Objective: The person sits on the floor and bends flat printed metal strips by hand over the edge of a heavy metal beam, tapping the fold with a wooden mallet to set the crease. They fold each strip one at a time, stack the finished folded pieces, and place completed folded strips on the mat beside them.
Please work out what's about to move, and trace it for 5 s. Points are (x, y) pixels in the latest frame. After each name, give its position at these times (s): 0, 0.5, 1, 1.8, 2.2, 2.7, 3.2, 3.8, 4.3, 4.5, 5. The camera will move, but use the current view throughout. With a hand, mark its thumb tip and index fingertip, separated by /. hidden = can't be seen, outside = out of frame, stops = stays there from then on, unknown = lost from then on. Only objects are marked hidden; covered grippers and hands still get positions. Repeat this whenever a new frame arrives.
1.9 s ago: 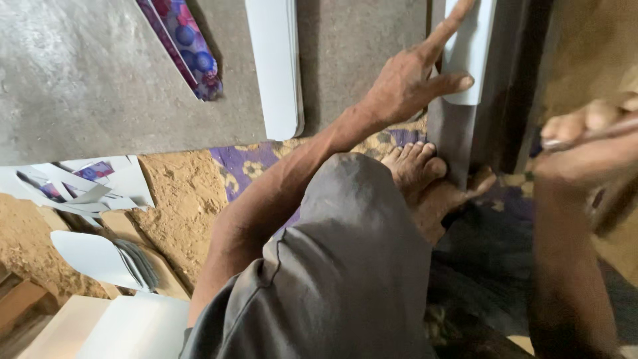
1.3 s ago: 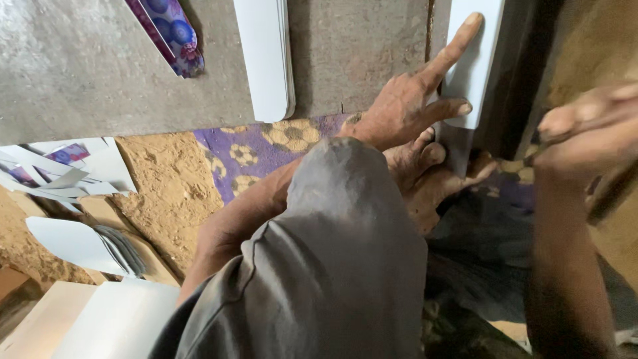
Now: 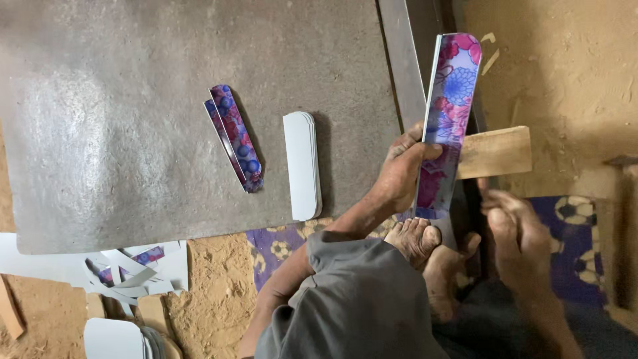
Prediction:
nested floral printed metal strips: (448, 125) (414, 129) (390, 122) (408, 139) (394, 128) (395, 131) (403, 129) (400, 134) (412, 134) (413, 133) (423, 134)
left hand: (433, 151)/(446, 132) (400, 127)/(418, 144) (382, 113)/(401, 132) (394, 109)/(414, 128) (379, 106)/(393, 122) (382, 112)/(396, 119) (388, 137)/(404, 154) (390, 144)/(405, 156) (396, 145)/(414, 157) (398, 144)/(416, 162) (404, 147)/(419, 163)
right hand: (497, 215)/(495, 203) (428, 205)/(420, 192) (427, 197)/(418, 179) (421, 187)/(411, 183) (420, 199)/(418, 193) (420, 200)/(418, 194) (425, 206)/(425, 196) (423, 210)/(421, 202) (424, 214)/(424, 211) (425, 216)/(424, 210) (429, 212)/(427, 204)

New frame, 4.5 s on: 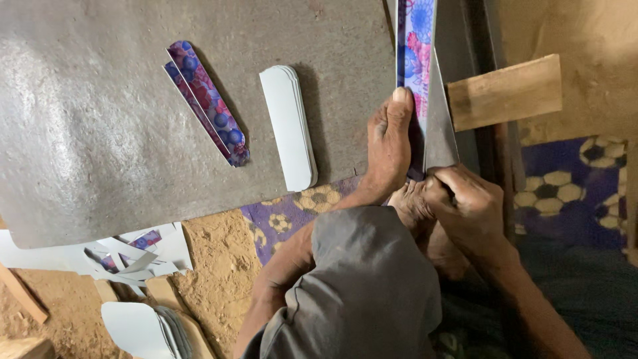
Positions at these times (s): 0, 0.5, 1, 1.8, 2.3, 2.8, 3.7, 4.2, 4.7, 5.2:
nested floral printed metal strips: (417, 78) (429, 77) (434, 81) (396, 83) (417, 85) (427, 88) (429, 96) (380, 87) (416, 92) (394, 100)
folded floral printed metal strip: hidden hidden hidden hidden hidden hidden hidden (333, 81) (386, 85) (386, 85)
left hand: (400, 94)/(421, 113) (407, 97)/(424, 114) (409, 103)/(421, 120) (389, 92)/(407, 116) (403, 96)/(425, 118) (409, 99)/(437, 114) (426, 167)/(415, 103) (367, 132)/(358, 124) (409, 137)/(405, 128) (381, 100)/(404, 116)
right hand: (435, 176)/(433, 170) (439, 170)/(435, 161) (439, 171)/(437, 163) (516, 164)/(505, 160) (441, 173)/(423, 157) (448, 171)/(426, 157) (452, 182)/(452, 160) (393, 159)/(412, 118) (420, 176)/(429, 146) (415, 182)/(413, 166)

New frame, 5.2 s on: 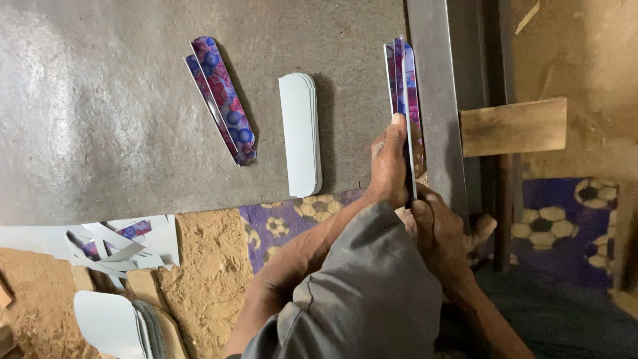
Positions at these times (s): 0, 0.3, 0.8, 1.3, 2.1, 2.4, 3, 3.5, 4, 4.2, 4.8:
nested floral printed metal strips: (407, 120) (414, 115) (419, 122) (427, 118) (468, 136) (488, 139) (511, 145) (440, 70) (423, 102) (378, 124) (371, 118)
left hand: (396, 118)/(415, 136) (403, 106)/(424, 128) (408, 108)/(428, 133) (420, 109)/(435, 129) (466, 208)/(448, 158) (465, 212)/(456, 162) (457, 240)/(476, 173) (447, 139)/(409, 57) (392, 123)/(386, 90) (383, 120)/(403, 125) (374, 130)/(363, 124)
right hand: (419, 201)/(416, 185) (427, 197)/(418, 189) (427, 198)/(421, 207) (434, 193)/(423, 181) (468, 223)/(466, 197) (476, 225)/(476, 196) (482, 227)/(484, 207) (443, 163)/(455, 107) (435, 170)/(433, 135) (403, 178)/(410, 144) (394, 156)/(394, 141)

